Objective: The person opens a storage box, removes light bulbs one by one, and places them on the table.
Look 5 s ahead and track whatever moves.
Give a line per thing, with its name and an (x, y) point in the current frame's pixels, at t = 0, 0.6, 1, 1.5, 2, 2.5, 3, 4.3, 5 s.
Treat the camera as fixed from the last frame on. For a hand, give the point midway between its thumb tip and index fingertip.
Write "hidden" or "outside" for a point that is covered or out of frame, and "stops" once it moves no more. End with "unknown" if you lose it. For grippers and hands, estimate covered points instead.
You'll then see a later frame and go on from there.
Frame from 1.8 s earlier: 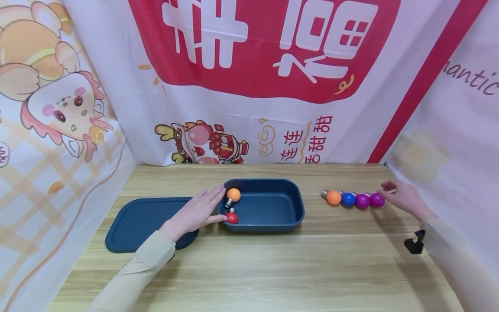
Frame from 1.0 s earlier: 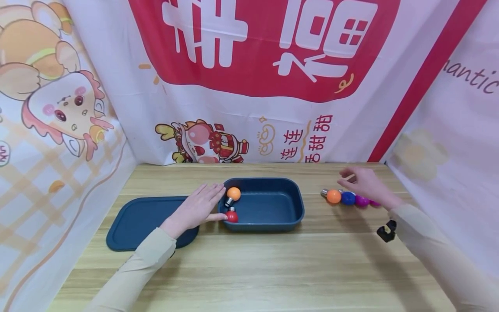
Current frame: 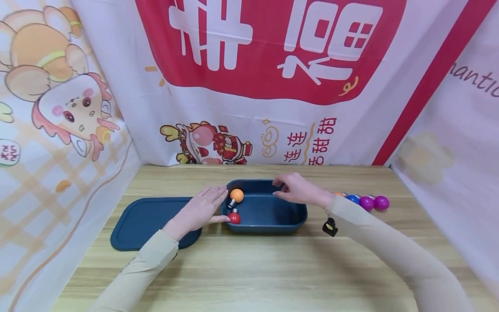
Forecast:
orange light bulb: (236, 196) (236, 196) (236, 196) (236, 196) (237, 198) (239, 203) (239, 204) (265, 194) (293, 186)
right hand: (269, 190) (249, 189) (242, 190) (235, 192) (234, 194) (236, 201) (234, 201) (261, 195) (288, 186)

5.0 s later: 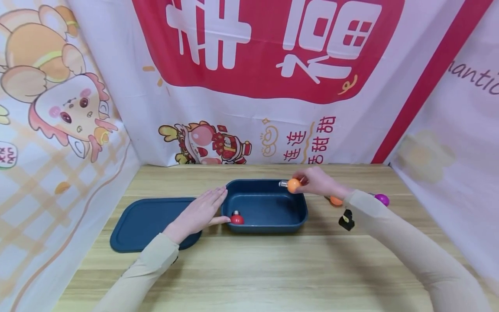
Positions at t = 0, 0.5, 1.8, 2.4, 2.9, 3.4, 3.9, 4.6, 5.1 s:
orange light bulb: (293, 185) (322, 181) (368, 192) (388, 192) (397, 194) (400, 198) (397, 202) stops
right hand: (288, 185) (315, 182) (363, 193) (383, 193) (391, 196) (396, 201) stops

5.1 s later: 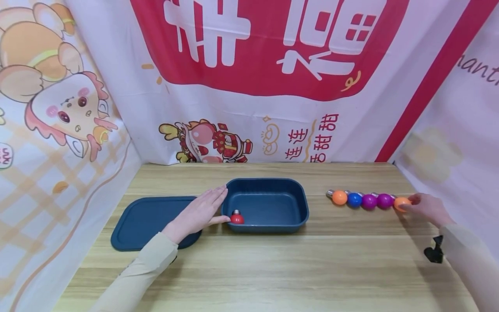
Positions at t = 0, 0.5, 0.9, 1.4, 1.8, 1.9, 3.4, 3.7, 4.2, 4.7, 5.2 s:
right hand: (400, 204) (399, 205) (399, 203) (401, 204) (402, 203) (403, 203) (363, 188) (350, 187) (330, 186) (309, 188) (287, 195)

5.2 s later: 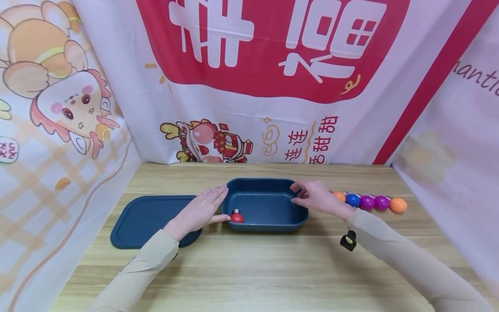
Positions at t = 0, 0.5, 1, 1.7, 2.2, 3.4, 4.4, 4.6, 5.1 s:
red light bulb: (237, 218) (237, 218) (237, 218) (236, 217) (234, 216) (248, 208) (292, 195) (300, 195) (327, 201)
right hand: (287, 195) (265, 204) (247, 212) (234, 218) (231, 218) (244, 208) (287, 196) (296, 195) (321, 200)

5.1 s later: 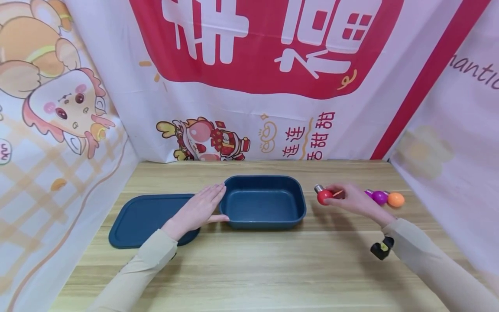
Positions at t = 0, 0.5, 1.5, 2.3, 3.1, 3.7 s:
red light bulb: (324, 197) (340, 205) (350, 212) stops
right hand: (319, 196) (335, 204) (345, 213) stops

